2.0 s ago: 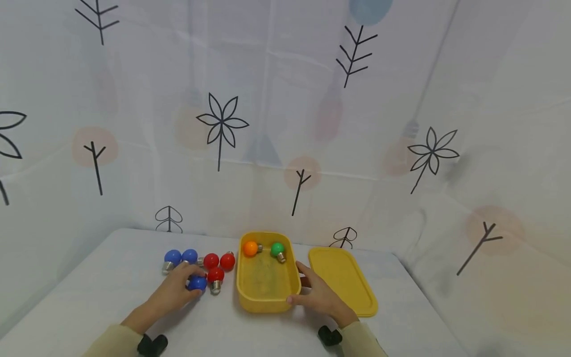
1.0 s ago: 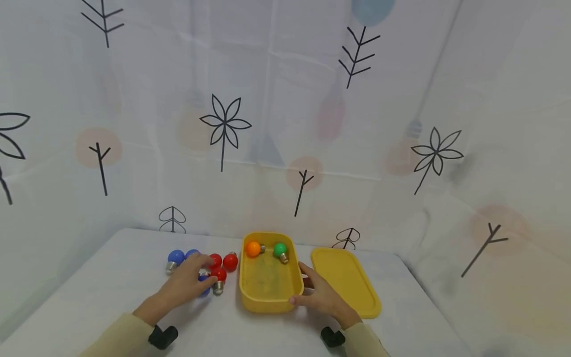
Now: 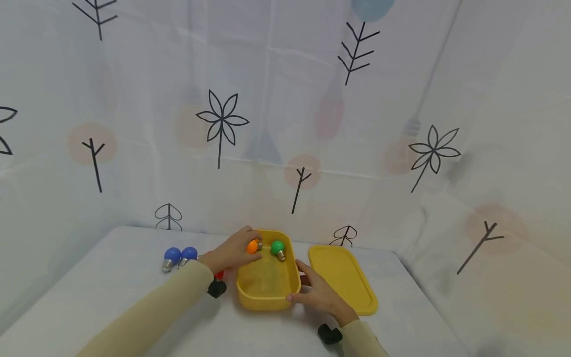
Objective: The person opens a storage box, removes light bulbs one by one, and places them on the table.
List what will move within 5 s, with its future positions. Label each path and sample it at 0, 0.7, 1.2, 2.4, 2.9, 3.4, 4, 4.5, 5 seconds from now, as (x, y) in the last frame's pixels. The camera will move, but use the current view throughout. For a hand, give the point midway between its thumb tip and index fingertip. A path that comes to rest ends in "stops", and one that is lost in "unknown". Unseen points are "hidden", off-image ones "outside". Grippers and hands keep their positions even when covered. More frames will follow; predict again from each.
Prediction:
orange light bulb: (253, 247) (259, 246) (261, 251) (264, 262) (252, 255) (230, 263) (194, 272) (177, 279) (183, 281)
left hand: (270, 251) (275, 252) (272, 256) (275, 268) (264, 262) (245, 267) (210, 275) (193, 280) (198, 285)

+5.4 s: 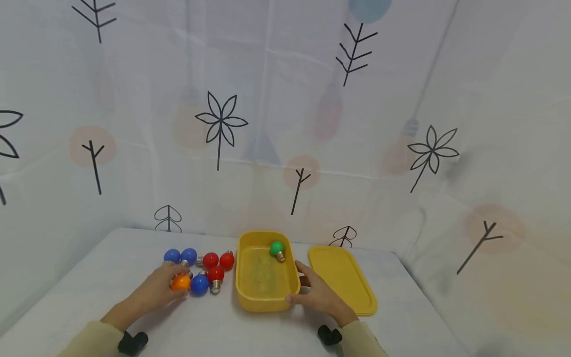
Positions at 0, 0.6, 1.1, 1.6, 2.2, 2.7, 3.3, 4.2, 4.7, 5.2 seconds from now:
left hand: (196, 285) (204, 273) (236, 262) (267, 252) (290, 245) (293, 249) (291, 250) (292, 262) (292, 263) (289, 253)

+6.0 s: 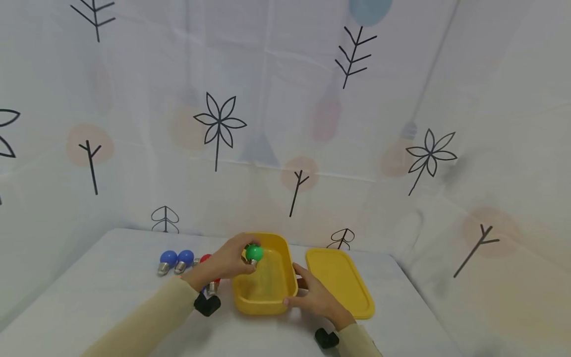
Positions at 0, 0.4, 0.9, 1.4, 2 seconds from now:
green light bulb: (253, 254) (226, 260) (189, 263) (166, 273) (166, 279)
left hand: (266, 259) (238, 265) (201, 269) (179, 278) (180, 284)

